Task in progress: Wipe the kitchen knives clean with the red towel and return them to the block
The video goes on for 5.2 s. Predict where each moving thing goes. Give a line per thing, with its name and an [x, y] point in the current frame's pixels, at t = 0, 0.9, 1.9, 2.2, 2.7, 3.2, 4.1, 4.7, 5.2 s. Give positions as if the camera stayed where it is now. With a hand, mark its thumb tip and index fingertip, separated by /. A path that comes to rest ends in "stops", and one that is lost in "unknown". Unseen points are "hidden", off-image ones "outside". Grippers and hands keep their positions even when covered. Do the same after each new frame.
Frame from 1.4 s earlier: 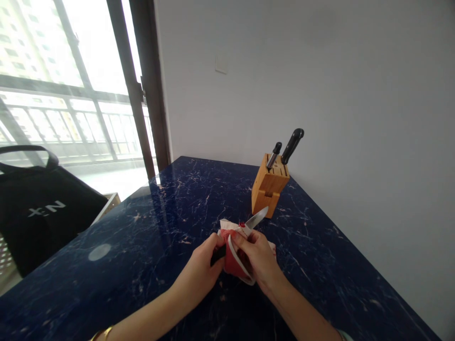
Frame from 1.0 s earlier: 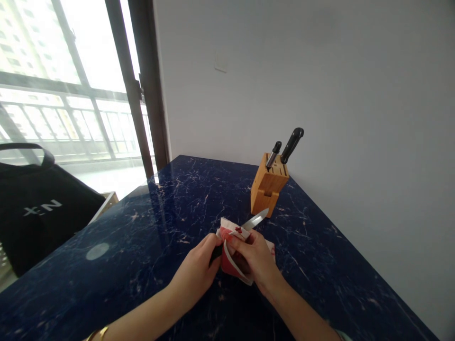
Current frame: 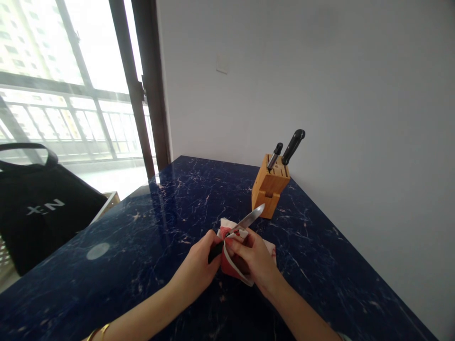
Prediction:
small black-handled knife: [237, 228] [232, 226] [235, 227] [239, 227] [241, 226] [233, 232] [242, 242] [226, 228] [228, 231]
red and white towel: [237, 250] [238, 251] [238, 250] [239, 252] [239, 251] [238, 257] [246, 245] [241, 251] [245, 252]
left hand: [221, 252]/[222, 251] [223, 247]/[221, 246] [229, 247]/[223, 250] [230, 250]/[234, 249] [230, 249]/[235, 248] [220, 231]/[223, 237] [236, 264]/[230, 275] [234, 249]/[227, 256] [238, 263]/[230, 267]
right hand: [229, 239]/[228, 230] [231, 235]/[229, 230] [233, 235]/[230, 227] [231, 237]/[228, 230] [233, 234]/[231, 231] [227, 248]/[224, 249] [255, 217]/[253, 219] [240, 227]/[236, 232] [227, 241]/[224, 242]

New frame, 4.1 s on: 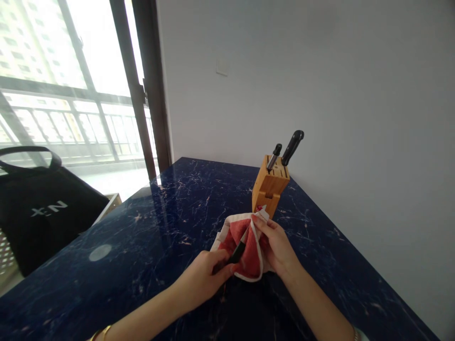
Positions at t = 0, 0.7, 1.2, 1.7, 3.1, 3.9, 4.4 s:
small black-handled knife: [242, 242] [225, 229] [228, 232] [221, 243] [211, 235] [220, 223] [219, 224]
red and white towel: [245, 245] [240, 252] [244, 253] hidden [235, 252] [235, 232] [250, 231]
left hand: [235, 265]/[230, 276] [233, 250]/[226, 257] [237, 264]/[230, 267] [217, 233]/[216, 251] [213, 224]/[206, 241] [221, 213]/[218, 231] [225, 222]/[223, 236]
right hand: [255, 218]/[253, 219] [239, 227]/[235, 232] [226, 242]/[223, 243] unknown

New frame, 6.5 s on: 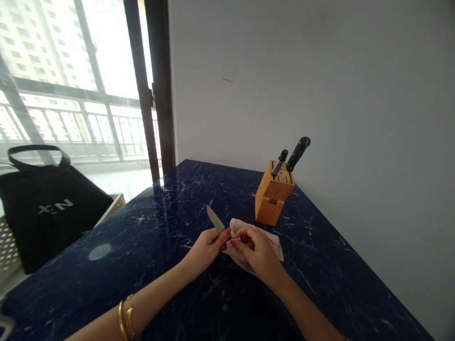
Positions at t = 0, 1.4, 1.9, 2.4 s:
left hand: [229, 229]/[224, 245] [221, 223]/[215, 239] [222, 228]/[219, 241] [223, 230]/[222, 230]

